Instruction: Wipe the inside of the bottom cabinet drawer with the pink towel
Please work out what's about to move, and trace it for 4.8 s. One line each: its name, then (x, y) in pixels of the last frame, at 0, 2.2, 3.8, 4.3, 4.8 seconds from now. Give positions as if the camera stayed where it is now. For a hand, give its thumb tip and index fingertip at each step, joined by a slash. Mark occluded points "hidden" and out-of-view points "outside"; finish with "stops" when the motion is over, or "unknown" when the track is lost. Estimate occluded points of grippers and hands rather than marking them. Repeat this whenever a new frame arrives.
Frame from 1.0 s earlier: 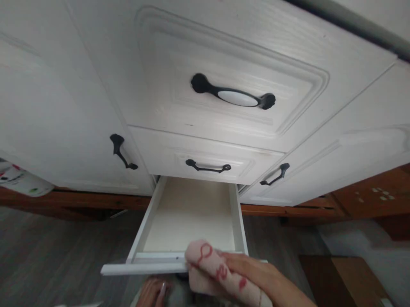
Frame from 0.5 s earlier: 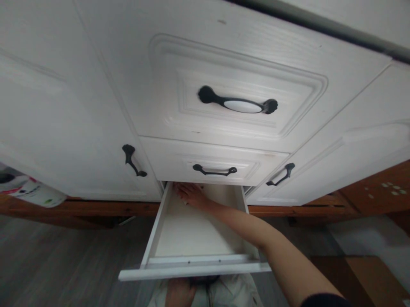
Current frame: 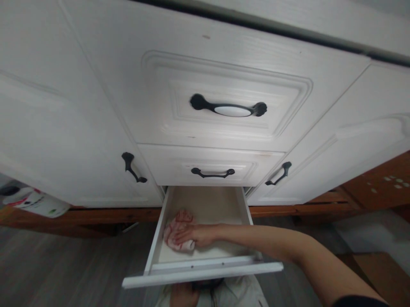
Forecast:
pink towel with red lettering: (179, 234) (172, 261) hidden (239, 243) (270, 240)
left hand: (191, 285)/(194, 270) (191, 284)/(195, 272) (195, 277)/(196, 280) (193, 283)/(195, 282) outside/(204, 293)
right hand: (191, 243)/(173, 245) (172, 260)/(166, 267) unknown

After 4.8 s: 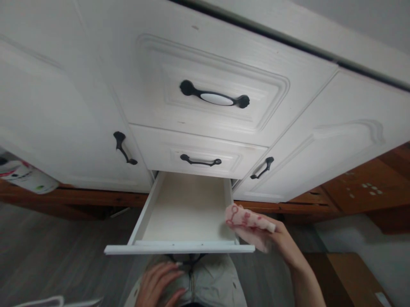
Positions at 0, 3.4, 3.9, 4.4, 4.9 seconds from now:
pink towel with red lettering: (247, 225) (207, 233) (203, 239) (204, 242) (204, 246)
left hand: (182, 289)/(183, 271) (179, 244)/(172, 230) (179, 251)/(171, 236) stops
right hand: (256, 229)/(249, 221) (217, 240)/(210, 232) (211, 244)/(208, 235) (209, 249)/(208, 235) (209, 252)/(208, 237)

